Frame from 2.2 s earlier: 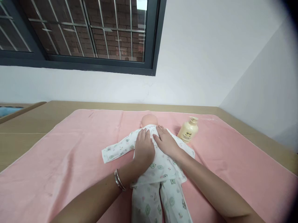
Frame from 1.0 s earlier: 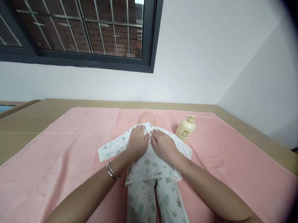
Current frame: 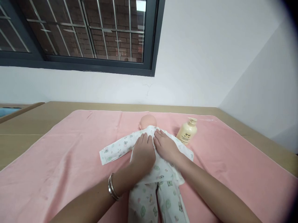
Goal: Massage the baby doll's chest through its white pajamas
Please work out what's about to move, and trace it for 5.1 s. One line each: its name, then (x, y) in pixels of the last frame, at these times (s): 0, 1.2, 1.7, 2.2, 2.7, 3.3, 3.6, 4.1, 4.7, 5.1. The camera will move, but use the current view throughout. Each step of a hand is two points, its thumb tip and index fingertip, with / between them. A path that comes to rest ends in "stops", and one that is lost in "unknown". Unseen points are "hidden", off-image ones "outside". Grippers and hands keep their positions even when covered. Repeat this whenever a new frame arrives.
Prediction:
left hand: (150, 144)/(151, 135) (148, 137)/(149, 131) (149, 136)/(147, 129) (152, 146)/(152, 139) (149, 136)/(149, 130) (147, 136)/(147, 128) (141, 137)/(143, 129) (142, 138)/(142, 129) (141, 138)/(140, 128) (150, 139)/(147, 129)
right hand: (155, 137)/(154, 131) (154, 136)/(151, 130) (153, 142)/(152, 134) (155, 135)/(156, 128) (155, 144)/(153, 142) (154, 137)/(153, 129) (157, 135)/(155, 126) (152, 141)/(149, 129) (150, 144)/(146, 134) (172, 124)/(167, 114)

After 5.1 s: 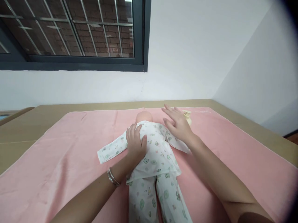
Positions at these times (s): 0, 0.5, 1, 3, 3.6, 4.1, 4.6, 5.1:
left hand: (145, 136)/(142, 126) (173, 114)/(177, 116) (170, 107)/(175, 108) unknown
right hand: (166, 119)/(161, 109) (189, 110)/(187, 103) (191, 117)/(187, 117) (165, 178)/(158, 140) (149, 210)/(156, 157) (147, 137)/(140, 127) (147, 139)/(150, 128) (149, 137)/(151, 127)

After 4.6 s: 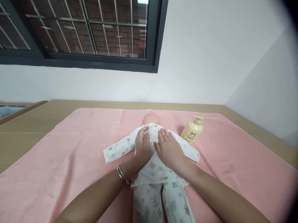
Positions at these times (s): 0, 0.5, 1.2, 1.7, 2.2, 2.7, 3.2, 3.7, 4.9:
left hand: (146, 133)/(149, 128) (147, 133)/(149, 128) (147, 134)/(149, 128) (150, 135)/(152, 129) (153, 138)/(154, 134) (153, 139)/(155, 135) (152, 136)/(152, 137) (152, 136)/(153, 129) (158, 147)/(154, 142)
right hand: (156, 142)/(158, 131) (157, 139)/(159, 130) (156, 142)/(159, 131) (157, 142)/(155, 133) (159, 140)/(159, 131) (158, 137)/(157, 128) (158, 138)/(158, 129) (157, 137)/(157, 128) (160, 135)/(158, 127)

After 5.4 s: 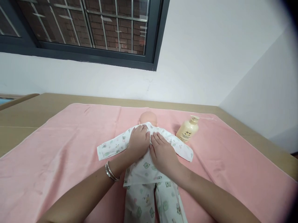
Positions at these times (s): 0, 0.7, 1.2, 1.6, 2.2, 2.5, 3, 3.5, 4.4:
left hand: (147, 131)/(148, 130) (148, 134)/(147, 127) (150, 136)/(149, 130) (148, 142)/(148, 140) (145, 133)/(147, 132) (147, 134)/(146, 127) (147, 134)/(146, 127) (148, 134)/(146, 127) (144, 135)/(143, 125)
right hand: (151, 145)/(150, 135) (153, 136)/(154, 126) (154, 139)/(154, 130) (153, 136)/(155, 126) (153, 146)/(153, 136) (153, 139)/(153, 130) (153, 138)/(153, 127) (153, 138)/(153, 128) (151, 138)/(147, 129)

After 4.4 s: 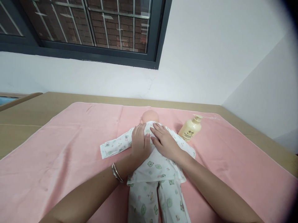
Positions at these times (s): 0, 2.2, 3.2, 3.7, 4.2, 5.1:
left hand: (146, 133)/(146, 124) (150, 174)/(147, 184) (184, 106)/(186, 113) (181, 118)/(192, 119) (177, 148)/(190, 146) (190, 173)/(182, 143)
right hand: (153, 137)/(149, 127) (172, 174)/(176, 179) (199, 120)/(194, 120) (181, 124)/(177, 114) (173, 157)/(173, 130) (192, 173)/(177, 140)

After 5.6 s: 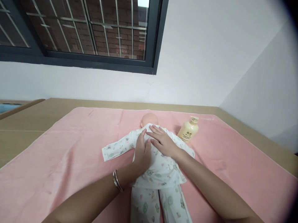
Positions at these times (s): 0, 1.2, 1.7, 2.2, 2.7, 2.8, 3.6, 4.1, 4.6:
left hand: (148, 139)/(145, 130) (147, 140)/(147, 131) (149, 139)/(151, 134) (151, 141)/(153, 132) (155, 140)/(152, 131) (152, 136)/(152, 129) (151, 133)/(151, 127) (153, 140)/(152, 131) (150, 134)/(149, 127)
right hand: (151, 140)/(146, 132) (151, 142)/(147, 133) (151, 150)/(147, 139) (153, 141)/(148, 134) (157, 136)/(154, 128) (156, 136)/(154, 128) (154, 138)/(152, 130) (157, 134)/(156, 126) (156, 137)/(155, 128)

